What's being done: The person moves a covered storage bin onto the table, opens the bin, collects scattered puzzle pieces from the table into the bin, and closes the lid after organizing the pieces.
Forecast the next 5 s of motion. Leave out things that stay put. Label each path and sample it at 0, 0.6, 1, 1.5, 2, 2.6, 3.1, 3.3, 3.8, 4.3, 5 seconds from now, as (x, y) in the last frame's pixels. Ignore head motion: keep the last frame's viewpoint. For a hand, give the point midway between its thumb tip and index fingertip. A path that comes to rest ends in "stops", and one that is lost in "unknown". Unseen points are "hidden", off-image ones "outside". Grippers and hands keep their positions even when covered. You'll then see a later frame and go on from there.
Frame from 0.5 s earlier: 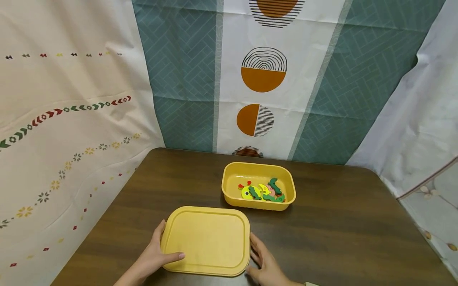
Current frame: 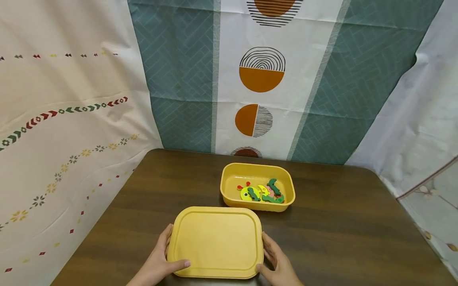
yellow plastic bin lid: (215, 242) (230, 234) (241, 224) (243, 207) (249, 198) (253, 189) (256, 187) (259, 186) (258, 183) stops
left hand: (176, 242) (190, 234) (199, 228) (202, 209) (209, 198) (218, 186) (221, 183) (223, 182) (226, 181) (227, 181) (231, 187)
right hand: (255, 248) (271, 239) (280, 226) (282, 213) (288, 203) (290, 191) (290, 190) (291, 188) (289, 186) (285, 188) (284, 188)

